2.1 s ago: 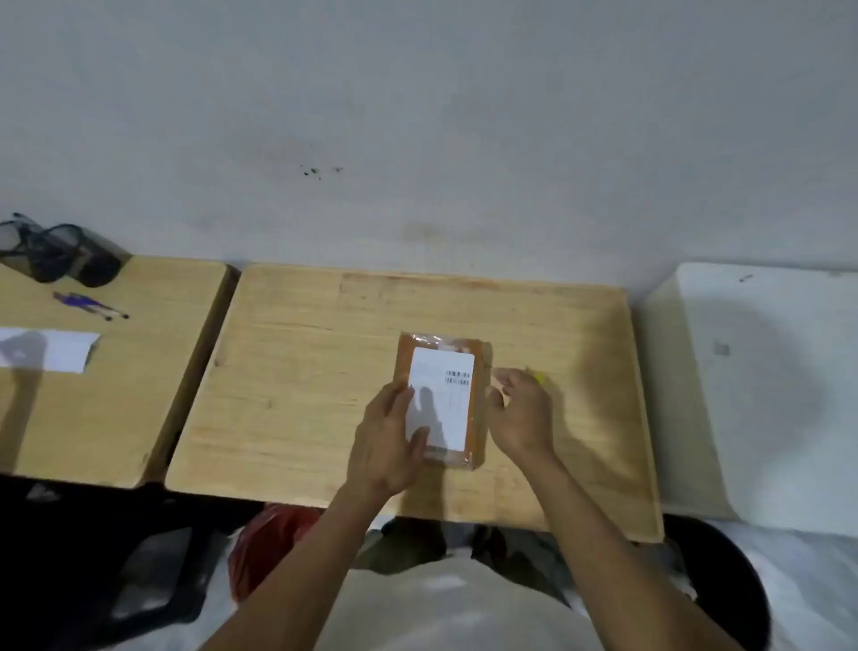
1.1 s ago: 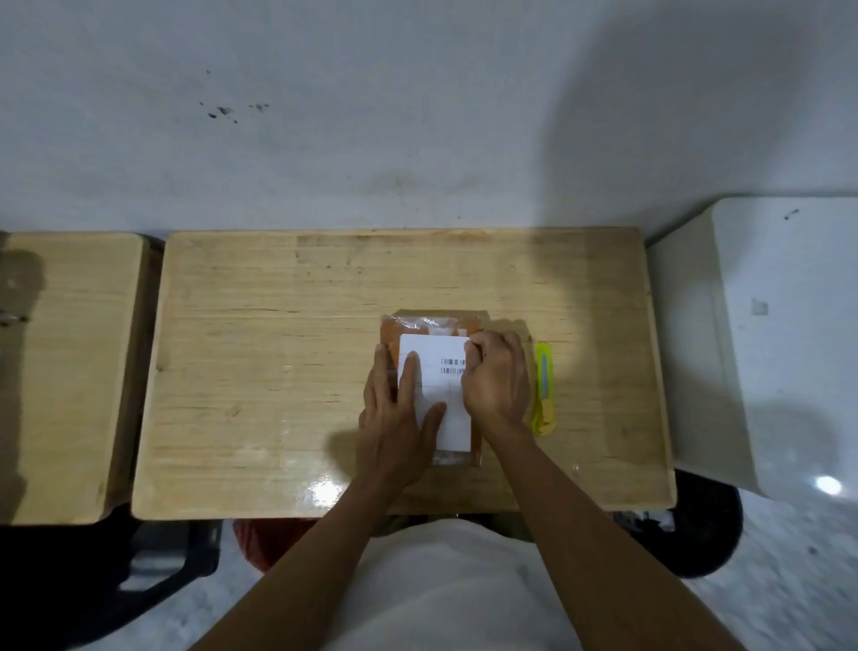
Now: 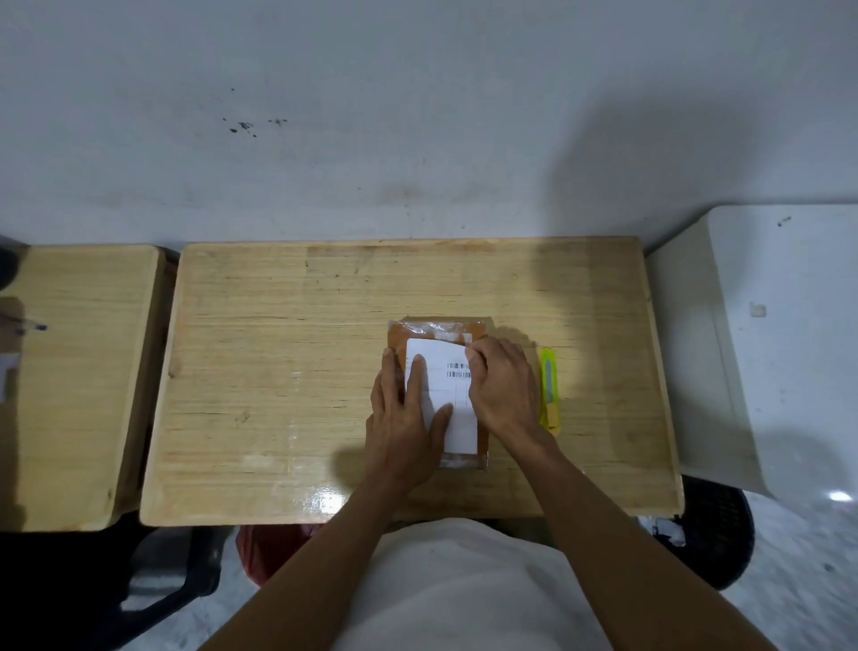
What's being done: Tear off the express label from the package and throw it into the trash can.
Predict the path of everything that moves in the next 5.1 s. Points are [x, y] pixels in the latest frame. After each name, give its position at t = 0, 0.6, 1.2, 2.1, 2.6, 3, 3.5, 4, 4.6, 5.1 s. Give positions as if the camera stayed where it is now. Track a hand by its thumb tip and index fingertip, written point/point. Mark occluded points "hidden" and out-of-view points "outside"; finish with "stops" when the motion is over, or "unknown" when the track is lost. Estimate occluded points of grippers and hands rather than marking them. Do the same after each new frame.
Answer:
brown taped cardboard package: [437, 395] [440, 395] [440, 394] [439, 395] [440, 396] [444, 397] [443, 397] [443, 398] [447, 411] [452, 429]
white shipping label: [444, 395] [444, 394] [444, 394] [445, 395] [440, 401] [442, 408] [442, 416] [444, 425] [469, 408] [489, 420]
left hand: [452, 407]/[415, 358] [453, 408]/[417, 358] [452, 407]/[417, 356] [448, 406]/[410, 353] [444, 439]/[395, 384] [448, 444]/[393, 387] [449, 444]/[394, 385] [452, 448]/[396, 387] [447, 452]/[398, 389] [464, 401]/[467, 360]
right hand: [474, 350]/[473, 352] [478, 353]/[484, 345] [467, 366]/[468, 367] [463, 375]/[463, 355] [471, 382]/[466, 378] [468, 383]/[479, 401] [456, 397]/[465, 408] [467, 416]/[465, 417] [513, 389]/[510, 397] [524, 398]/[526, 413]

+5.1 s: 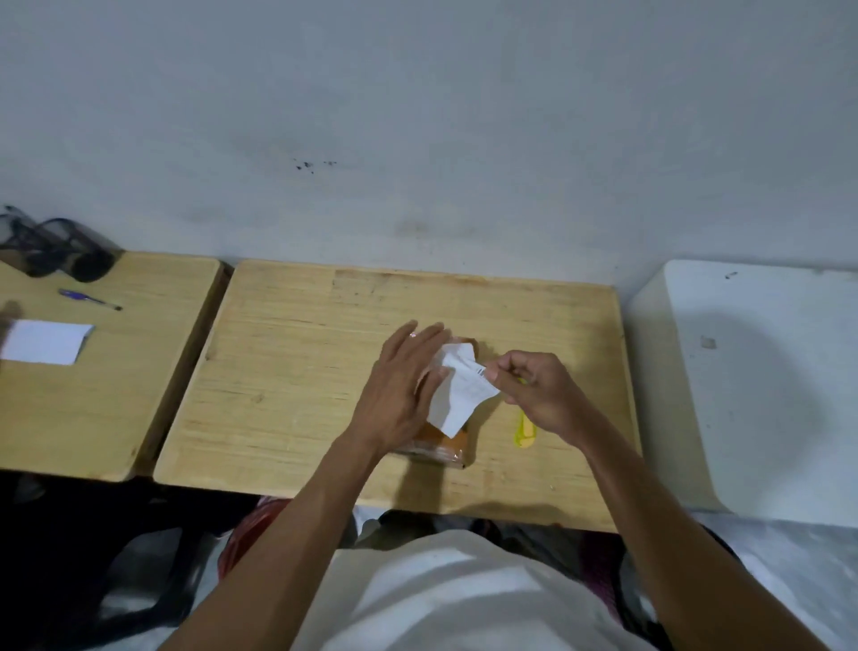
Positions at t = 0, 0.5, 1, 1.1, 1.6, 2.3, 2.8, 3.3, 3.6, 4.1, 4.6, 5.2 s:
white shipping label: [459, 389] [498, 396] [513, 439] [516, 448] [452, 392] [460, 427] [465, 459] [466, 431] [531, 466] [760, 615] outside [810, 610]
white scrap of label paper: hidden hidden hidden hidden [691, 405] [475, 427] [486, 462] [659, 550] [726, 635] outside outside outside
left hand: [438, 366]/[444, 336] [494, 366]/[481, 381] [516, 398]/[494, 408] [516, 402]/[500, 409] [419, 349]/[425, 356] [440, 387]/[445, 401] [461, 426]/[465, 434] [468, 394]/[464, 408] [541, 430]/[516, 447] [787, 583]/[761, 593] outside/[855, 623] [824, 606]/[812, 590]
right hand: [488, 371]/[488, 383] [531, 368]/[530, 375] [523, 396]/[524, 404] [526, 400]/[527, 412] [712, 388]/[702, 392] [484, 398]/[485, 399] [486, 430]/[482, 438] [713, 544]/[707, 537] outside/[804, 637] outside outside outside

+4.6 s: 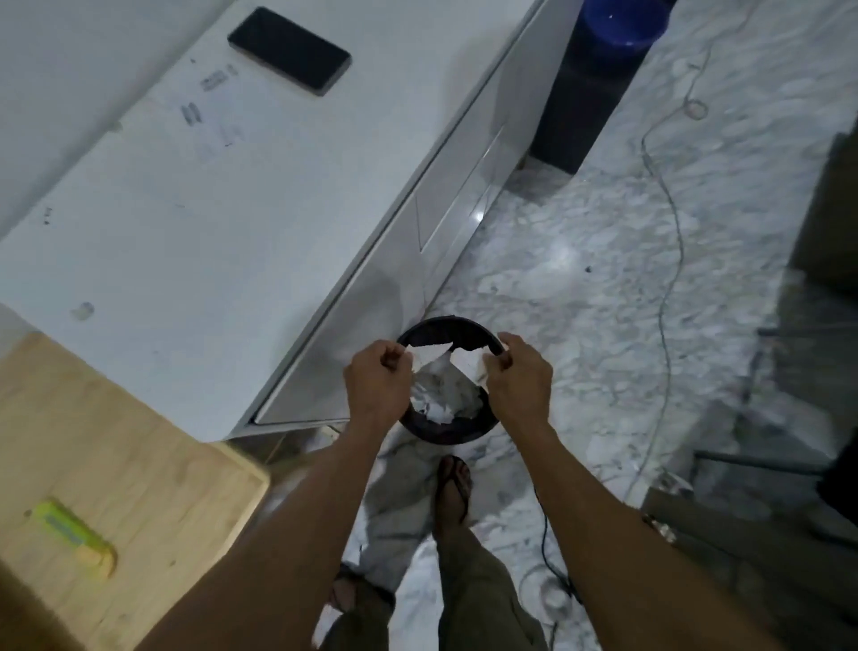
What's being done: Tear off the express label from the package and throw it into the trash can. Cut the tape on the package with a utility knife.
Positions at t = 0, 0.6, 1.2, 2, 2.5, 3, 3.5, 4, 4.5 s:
yellow-green utility knife: [75, 536] [75, 536] [75, 536] [75, 536] [75, 536] [75, 536] [69, 539] [77, 524] outside
left hand: [406, 355]/[406, 359] [421, 346]/[412, 342] [412, 346]/[403, 342] [241, 520]/[238, 510] outside outside outside outside outside
right hand: [494, 353]/[497, 343] [479, 342]/[479, 344] [477, 338]/[489, 333] [325, 459]/[330, 427] outside outside [44, 554]/[49, 524] [58, 548]/[65, 524] outside

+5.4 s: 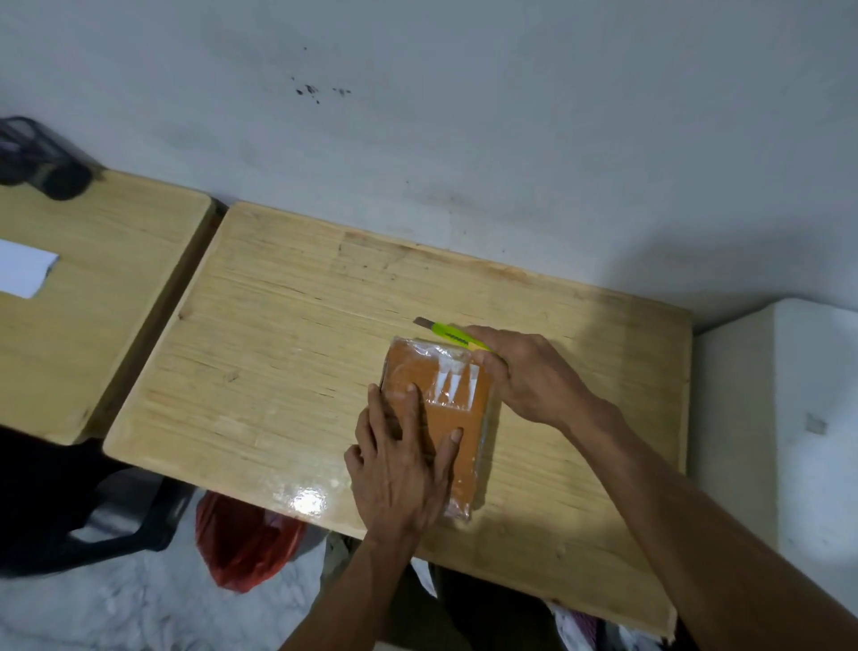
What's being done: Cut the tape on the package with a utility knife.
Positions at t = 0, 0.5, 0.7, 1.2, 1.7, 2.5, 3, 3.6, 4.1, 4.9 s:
yellow-green utility knife: [461, 337] [454, 341] [448, 339] [438, 342] [434, 339] [452, 345] [475, 349] [497, 355] [530, 366] [539, 372]
left hand: [459, 434]/[408, 385] [476, 447]/[407, 385] [476, 446]/[407, 384] [477, 444]/[407, 386] [477, 442]/[408, 385] [475, 442]/[407, 386] [475, 443]/[408, 387] [477, 444]/[410, 385] [478, 447]/[413, 387] [481, 452]/[417, 385]
right hand: [481, 352]/[461, 323] [475, 346]/[455, 321] [470, 342]/[449, 318] [457, 343]/[437, 321] [463, 344]/[433, 320] [477, 354]/[453, 322] [492, 369]/[474, 334] [520, 364]/[497, 341] [555, 372]/[530, 353] [570, 385]/[548, 365]

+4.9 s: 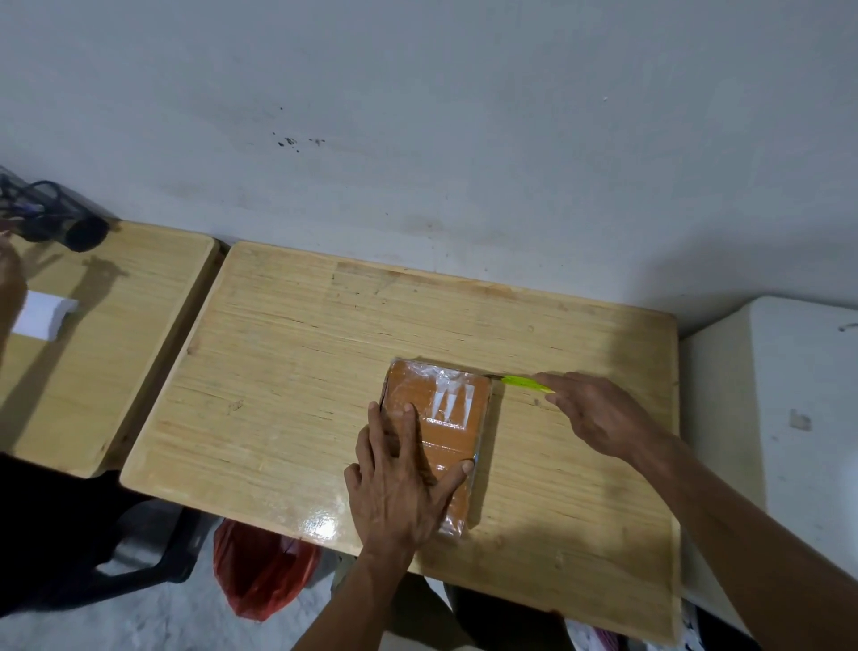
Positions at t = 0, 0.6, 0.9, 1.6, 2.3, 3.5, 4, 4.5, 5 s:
yellow-green utility knife: [528, 384] [534, 384] [534, 388] [440, 351] [465, 501] [532, 406] [535, 456] [523, 451] [514, 445]
left hand: [469, 464]/[406, 403] [468, 466]/[406, 403] [468, 467]/[407, 402] [458, 459]/[402, 400] [431, 406]/[439, 362] [417, 444]/[388, 394] [482, 461]/[469, 387] stops
right hand: [553, 394]/[532, 377] [557, 398]/[534, 379] [552, 402]/[532, 384] [456, 366]/[443, 335] [454, 518]/[435, 527] [529, 429]/[520, 431] [534, 476]/[543, 452] [521, 472]/[529, 442] [497, 463]/[526, 446]

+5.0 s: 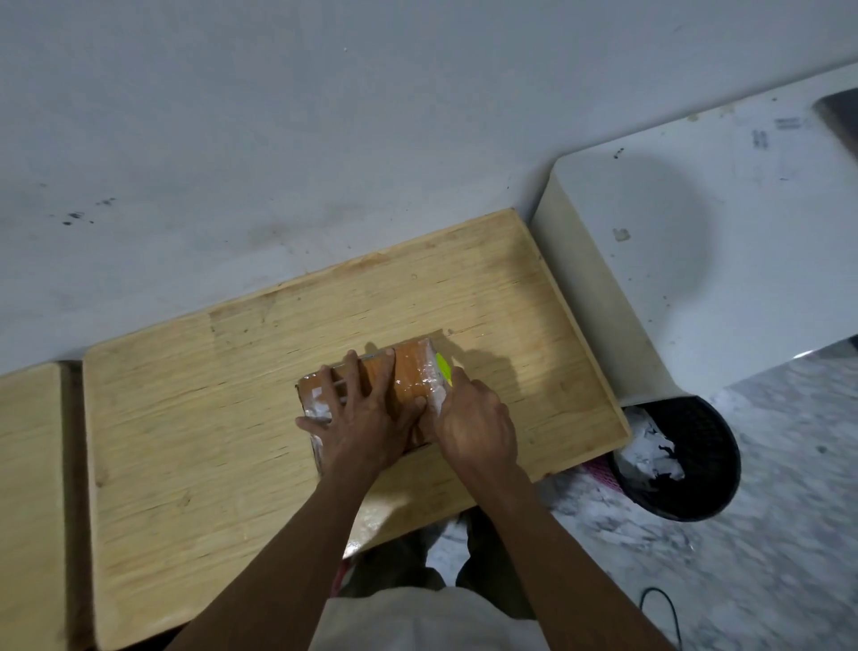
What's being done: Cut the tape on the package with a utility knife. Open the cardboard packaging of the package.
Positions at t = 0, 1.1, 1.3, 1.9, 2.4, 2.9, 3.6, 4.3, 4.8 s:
yellow-green utility knife: [445, 369] [464, 423] [472, 443] [481, 458] [492, 460] [489, 476] [534, 383] [524, 352] [525, 362]
left hand: [424, 396]/[390, 349] [424, 396]/[389, 349] [425, 397]/[388, 349] [425, 398]/[391, 352] [426, 398]/[391, 351] [425, 403]/[392, 353] [409, 400]/[369, 355] [392, 415]/[351, 385] [373, 424]/[347, 389]
right hand: [439, 391]/[455, 365] [473, 452]/[475, 421] [475, 470]/[479, 450] [486, 482]/[483, 452] [500, 486]/[493, 463] [496, 513]/[496, 468] [534, 391]/[520, 408] [524, 363]/[519, 365] [456, 375]/[460, 358]

